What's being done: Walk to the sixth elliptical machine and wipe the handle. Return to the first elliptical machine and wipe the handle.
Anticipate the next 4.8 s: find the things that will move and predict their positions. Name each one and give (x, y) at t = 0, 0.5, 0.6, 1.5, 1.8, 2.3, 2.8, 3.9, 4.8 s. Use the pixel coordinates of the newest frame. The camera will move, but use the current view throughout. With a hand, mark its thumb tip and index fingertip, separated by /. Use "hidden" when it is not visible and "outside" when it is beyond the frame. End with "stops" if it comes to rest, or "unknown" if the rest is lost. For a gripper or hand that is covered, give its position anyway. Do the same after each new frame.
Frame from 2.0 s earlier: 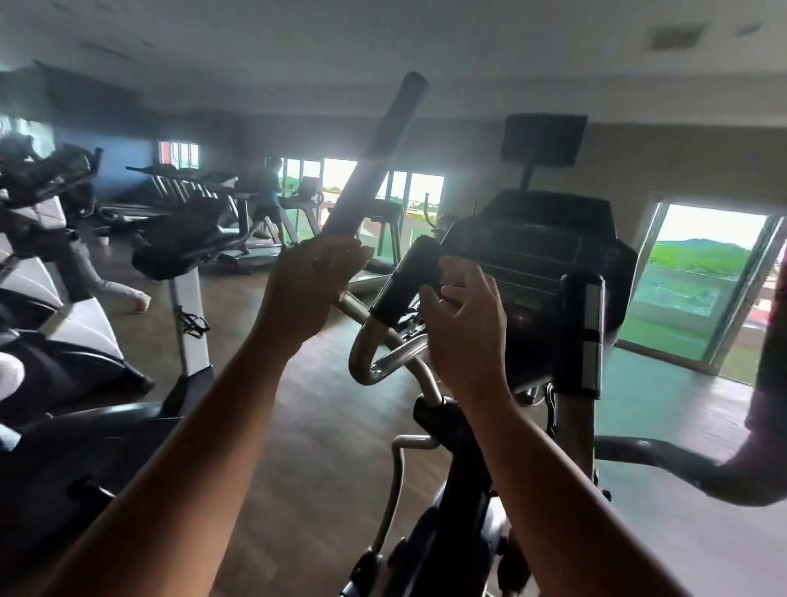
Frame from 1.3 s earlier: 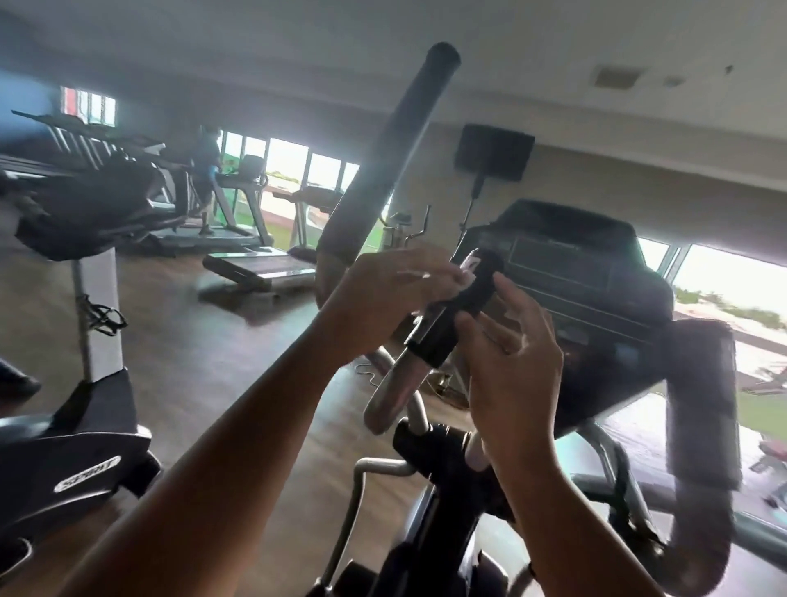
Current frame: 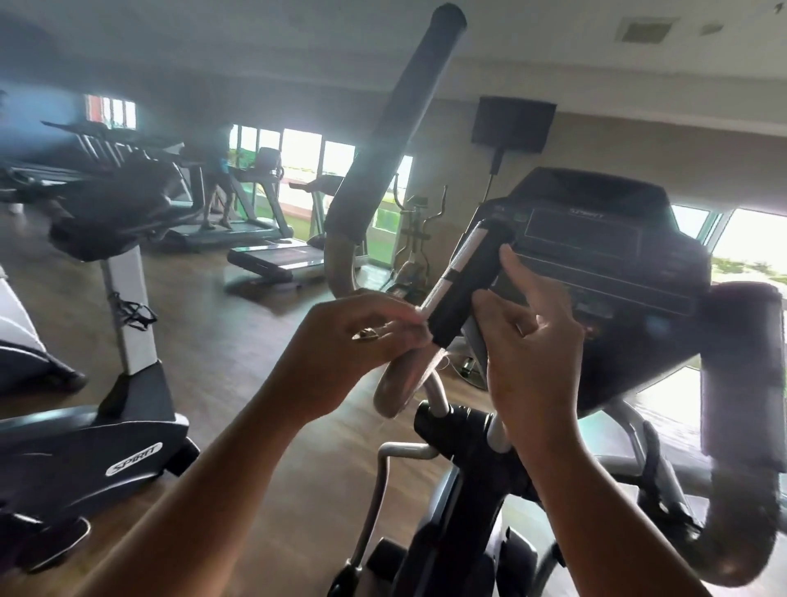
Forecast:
small white wipe: (423, 330) (432, 316) (416, 341) outside outside outside outside (713, 377) (668, 325)
left hand: (418, 337)/(425, 321) (416, 322)/(428, 314) (402, 345)/(411, 337) outside outside outside outside (715, 374)/(712, 373) (670, 324)/(667, 324)
right hand: (479, 290)/(512, 243) (481, 295)/(507, 247) (483, 295)/(507, 248) outside outside outside outside (738, 382)/(736, 386) (686, 331)/(685, 334)

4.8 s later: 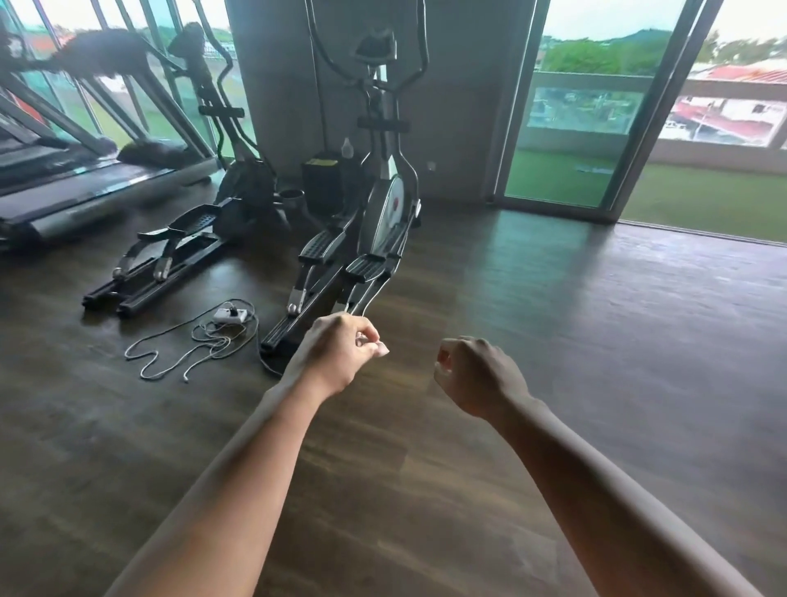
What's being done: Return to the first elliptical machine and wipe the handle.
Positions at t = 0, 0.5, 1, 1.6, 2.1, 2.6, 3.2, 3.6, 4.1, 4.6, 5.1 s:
small white wipe: (380, 350) (405, 258) (418, 205) (411, 168) (397, 129) (396, 97) (384, 80) (392, 85) (388, 83) (381, 81) (380, 80)
left hand: (384, 345)/(377, 343) (409, 253)/(404, 253) (420, 202)/(416, 203) (411, 167)/(409, 168) (397, 126)/(396, 127) (396, 96)/(395, 96) (383, 80)/(383, 79) (391, 87)/(389, 84) (387, 83)/(384, 83) stops
right hand: (442, 360)/(445, 367) (435, 247)/(440, 255) (439, 202)/(443, 209) (432, 167)/(434, 172) (418, 127)/(422, 129) (411, 97)/(411, 100) (398, 85)/(396, 82) stops

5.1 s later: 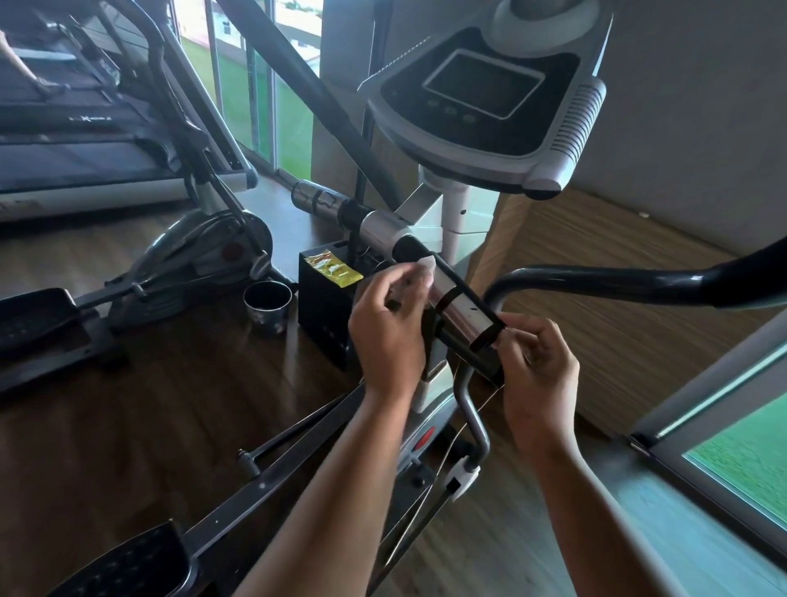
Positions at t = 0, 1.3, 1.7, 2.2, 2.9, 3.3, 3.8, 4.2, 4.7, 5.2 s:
small white wipe: (424, 267) (479, 320) (458, 291) (473, 318) (450, 312) (348, 222) (319, 187) (342, 196) (315, 184) (308, 178)
left hand: (428, 277)/(421, 269) (460, 315)/(480, 298) (450, 307)/(444, 284) (475, 329)/(458, 313) (446, 324)/(437, 306) (338, 231)/(337, 214) (321, 182)/(320, 180) (329, 196)/(333, 188) (315, 185)/(318, 180) (304, 176)/(307, 180)
right hand: (506, 337)/(500, 322) (502, 329)/(501, 332) (499, 334)/(504, 326) (499, 335)/(506, 332) (513, 339)/(506, 326) (445, 292)/(456, 273) (371, 239)/(379, 209) stops

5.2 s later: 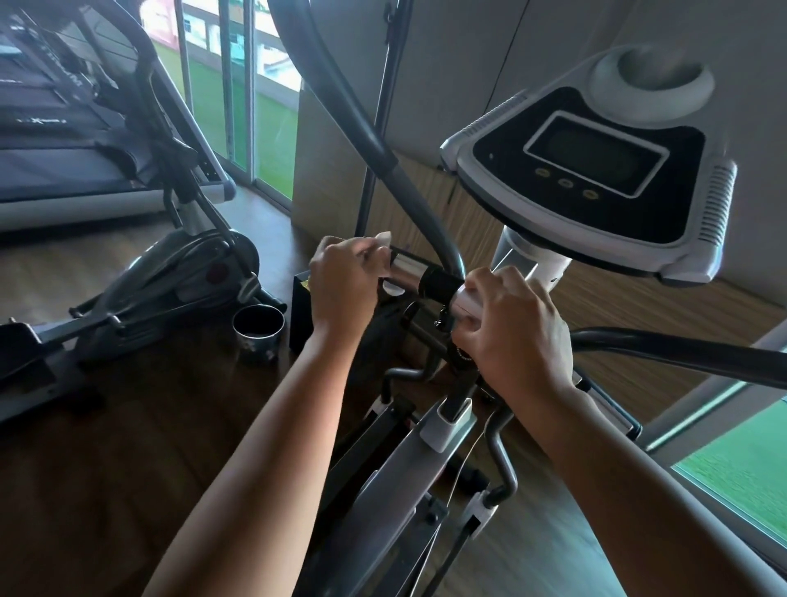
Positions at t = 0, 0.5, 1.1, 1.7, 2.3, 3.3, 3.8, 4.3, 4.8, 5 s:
small white wipe: (382, 241) (370, 253) (378, 261) (419, 271) (422, 267) (346, 275) (325, 421) outside hidden hidden
left hand: (381, 240)/(379, 242) (370, 255)/(370, 257) (378, 258)/(379, 264) (425, 275)/(419, 265) (412, 276)/(416, 256) (339, 281)/(342, 272) (309, 439)/(316, 444) outside unknown
right hand: (461, 318)/(471, 281) (465, 317)/(472, 284) (462, 318)/(471, 284) (462, 318)/(470, 278) (463, 315)/(472, 276) (471, 321)/(474, 282) (431, 416)/(434, 394) outside unknown

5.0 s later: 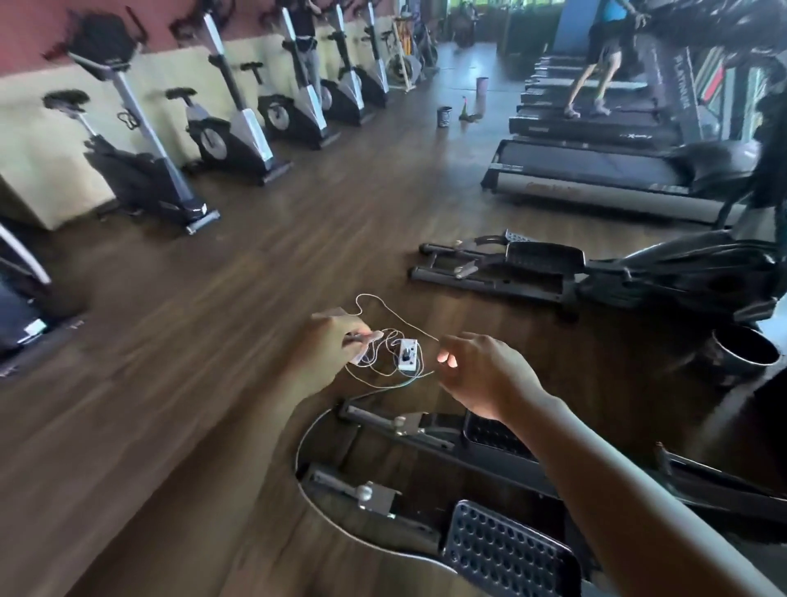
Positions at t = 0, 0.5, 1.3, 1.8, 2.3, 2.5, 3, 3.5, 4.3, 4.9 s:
small white wipe: (368, 341) (189, 322) (184, 225) (174, 183) (192, 155) (225, 149) (311, 134) (387, 117) (500, 105) (595, 101)
left hand: (366, 344)/(359, 353) (176, 326)/(177, 322) (180, 228)/(182, 234) (170, 184)/(169, 189) (188, 157)/(184, 162) (221, 151)/(219, 153) (311, 134)/(308, 137) (385, 118)/(389, 116) (496, 106)/(500, 105) (593, 101)/(593, 103)
right hand: (429, 359)/(425, 356) (241, 337)/(243, 336) (234, 231)/(239, 233) (210, 189)/(214, 192) (221, 165)/(226, 168) (250, 158)/(254, 161) (327, 147)/(331, 149) (393, 129)/(396, 132) (500, 117)/(502, 122) (601, 102)/(604, 106)

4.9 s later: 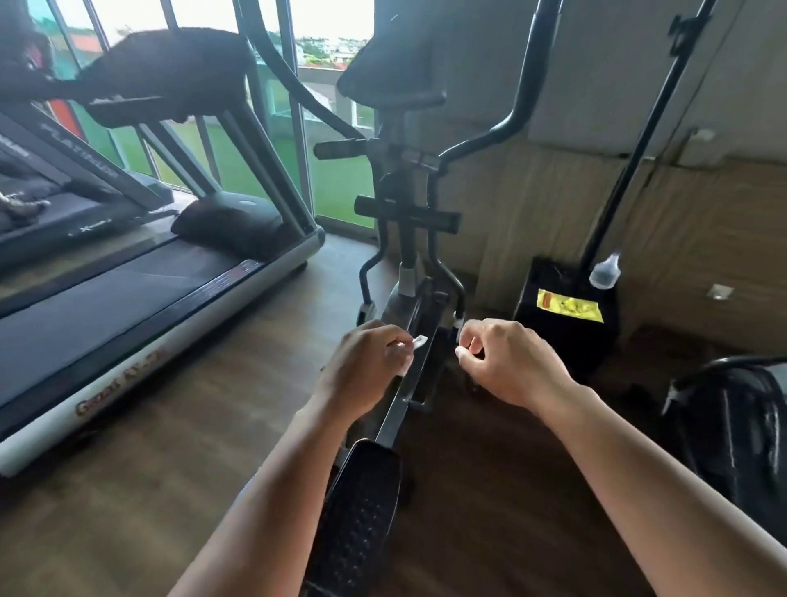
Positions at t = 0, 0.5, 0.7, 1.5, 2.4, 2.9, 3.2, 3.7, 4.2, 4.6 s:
small white wipe: (414, 346) (419, 225) (423, 202) (415, 143) (413, 150) (405, 148) (415, 151) stops
left hand: (405, 348)/(411, 351) (413, 231)/(417, 221) (418, 208)/(420, 199) (420, 138)/(415, 139) (418, 157)/(412, 150) (407, 151)/(405, 145) (422, 154)/(414, 149) (413, 152)/(405, 147) (417, 154)/(412, 148) (414, 151)/(412, 147)
right hand: (455, 347)/(461, 348) (448, 244)/(451, 248) (457, 219)/(458, 223) (444, 159)/(439, 155) (442, 159)/(439, 156) (443, 158)/(439, 155) (444, 159)/(439, 156) (443, 158)/(439, 155) (449, 163)/(440, 153) (449, 162)/(443, 154)

